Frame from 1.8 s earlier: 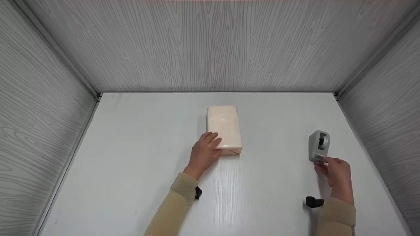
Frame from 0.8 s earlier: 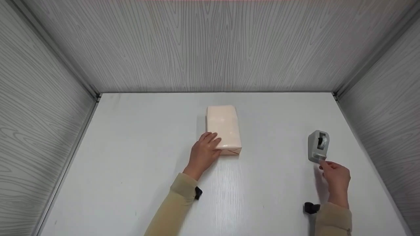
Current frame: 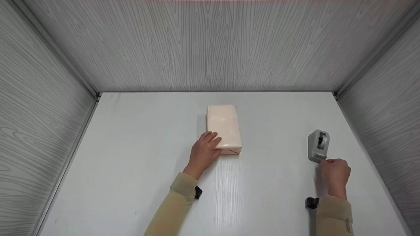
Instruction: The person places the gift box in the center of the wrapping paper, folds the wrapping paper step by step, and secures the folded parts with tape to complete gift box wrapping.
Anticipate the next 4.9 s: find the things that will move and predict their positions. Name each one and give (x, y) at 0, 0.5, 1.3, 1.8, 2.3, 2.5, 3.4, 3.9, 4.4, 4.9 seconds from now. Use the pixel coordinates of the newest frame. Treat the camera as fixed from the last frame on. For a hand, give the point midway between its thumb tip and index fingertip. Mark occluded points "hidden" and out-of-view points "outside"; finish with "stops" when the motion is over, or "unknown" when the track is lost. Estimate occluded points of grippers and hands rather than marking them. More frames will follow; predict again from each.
piece of clear tape: (322, 161) (321, 163) (253, 164) (229, 153) (226, 150) stops
right hand: (322, 161) (316, 163) (244, 162) (224, 156) (222, 152) stops

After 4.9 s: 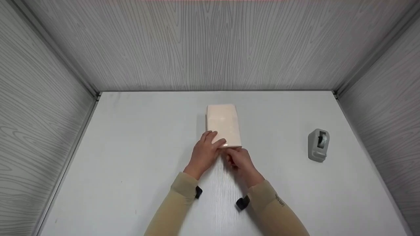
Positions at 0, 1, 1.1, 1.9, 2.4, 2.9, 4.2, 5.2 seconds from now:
gift box in pink wrapping paper: (224, 128) (223, 129) (223, 129) (225, 131) (227, 140) (229, 145) stops
left hand: (221, 141) (209, 130) (207, 129) (207, 132) (210, 141) (212, 144) (211, 140) (209, 139)
right hand: (222, 148) (240, 137) (239, 132) (237, 133) (238, 142) (239, 145) (239, 142) (244, 141)

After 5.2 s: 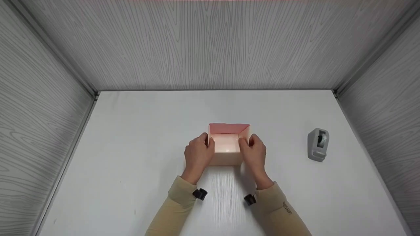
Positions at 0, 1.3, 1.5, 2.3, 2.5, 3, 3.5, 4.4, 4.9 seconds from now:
left hand: (208, 139) (207, 139) (207, 138) (217, 139) stops

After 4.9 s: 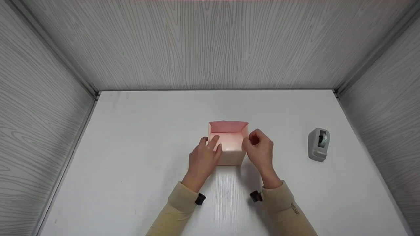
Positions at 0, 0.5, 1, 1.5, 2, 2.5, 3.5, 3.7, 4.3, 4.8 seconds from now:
right hand: (246, 137) (246, 131) (245, 125) (243, 124) (246, 139) (243, 140) (239, 140) (238, 141) (228, 139) (237, 144)

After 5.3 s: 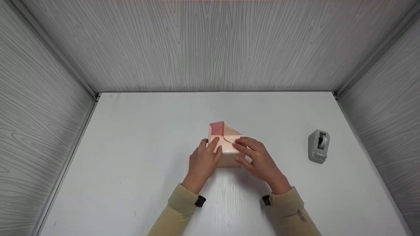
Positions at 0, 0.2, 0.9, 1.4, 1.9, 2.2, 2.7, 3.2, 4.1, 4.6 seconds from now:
right hand: (231, 148) (226, 146) (236, 144) (237, 150) (238, 144) (239, 133) (237, 131) (237, 130) (228, 123) (223, 120)

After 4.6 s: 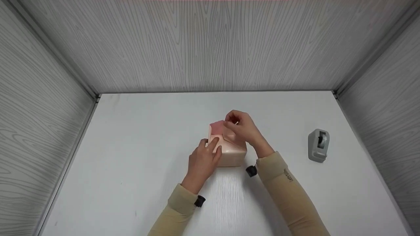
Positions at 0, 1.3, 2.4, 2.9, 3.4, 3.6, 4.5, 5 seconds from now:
left hand: (217, 139) (217, 139) (206, 142) (207, 147) (207, 144) (207, 143) (207, 138) (207, 134)
right hand: (223, 120) (231, 144) stops

